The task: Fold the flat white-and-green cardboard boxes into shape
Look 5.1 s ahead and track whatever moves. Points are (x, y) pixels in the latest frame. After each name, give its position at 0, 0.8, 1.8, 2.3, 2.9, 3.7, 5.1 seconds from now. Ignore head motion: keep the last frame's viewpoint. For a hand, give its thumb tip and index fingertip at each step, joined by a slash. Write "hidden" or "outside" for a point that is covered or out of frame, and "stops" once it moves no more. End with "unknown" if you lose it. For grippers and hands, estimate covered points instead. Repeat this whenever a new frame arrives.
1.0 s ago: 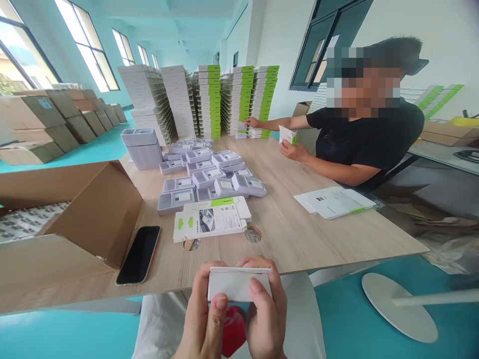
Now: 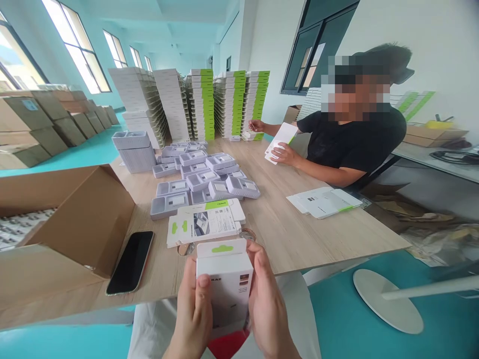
white-and-green cardboard box: (224, 286) (242, 249) (283, 212) stops
white-and-green cardboard box: (205, 220) (205, 220) (217, 258) (202, 270) (218, 312) (216, 289) (219, 309)
left hand: (202, 267)/(215, 252) (221, 242)/(218, 234) (180, 254)/(186, 238) unknown

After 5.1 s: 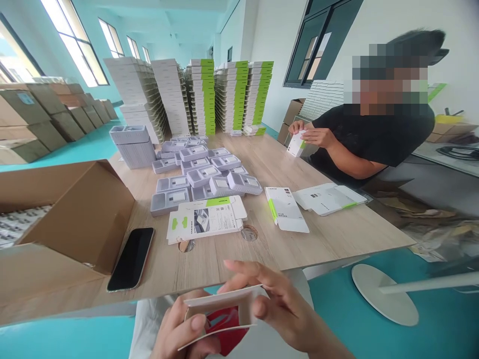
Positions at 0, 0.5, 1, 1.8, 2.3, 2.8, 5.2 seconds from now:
white-and-green cardboard box: (223, 314) (239, 326) (232, 337) (237, 355) (238, 357) (232, 354) (214, 326)
right hand: (246, 307)/(223, 268) (234, 309)/(214, 277) (241, 308)/(210, 299) (259, 326)/(227, 288) (253, 325)/(275, 343) (248, 310)/(231, 321) (244, 338)/(251, 309)

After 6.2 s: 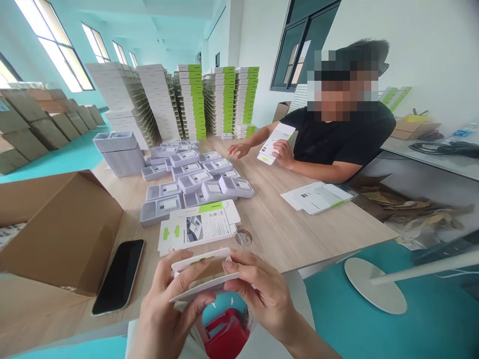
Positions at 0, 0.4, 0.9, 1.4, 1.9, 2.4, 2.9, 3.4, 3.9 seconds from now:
white-and-green cardboard box: (204, 277) (203, 275) (207, 272) (207, 269) (207, 265) (205, 261) (205, 256) (206, 261) (205, 261)
left hand: (205, 294)/(209, 263) (179, 289)/(181, 271) (177, 279)/(185, 277) (184, 264)/(185, 276) (186, 253)/(183, 267) (201, 259)/(198, 246) (203, 253)/(195, 238) (196, 251)/(199, 250) (179, 247)/(174, 251)
right hand: (227, 282)/(220, 274) (230, 279)/(222, 264) (236, 267)/(226, 275) (224, 248)/(218, 255) (221, 243)/(219, 248) (220, 236)/(230, 249) (214, 241)/(213, 240) (215, 245)/(216, 251) (217, 239)/(221, 237)

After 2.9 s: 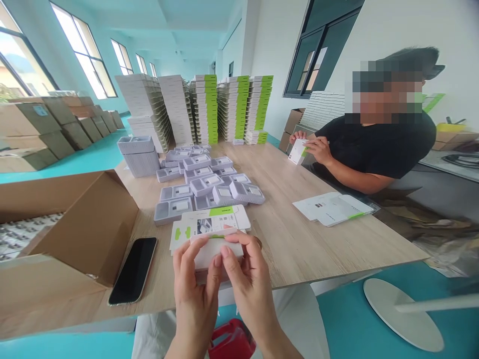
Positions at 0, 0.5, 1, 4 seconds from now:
white-and-green cardboard box: (217, 257) (220, 264) (217, 265) (289, 218)
left hand: (214, 254)/(208, 239) (208, 252)/(211, 251) (192, 247)/(187, 250) (203, 248)/(203, 235)
right hand: (227, 243)/(225, 242) (227, 248)/(228, 253) (228, 242)/(232, 241) (309, 216)/(305, 217)

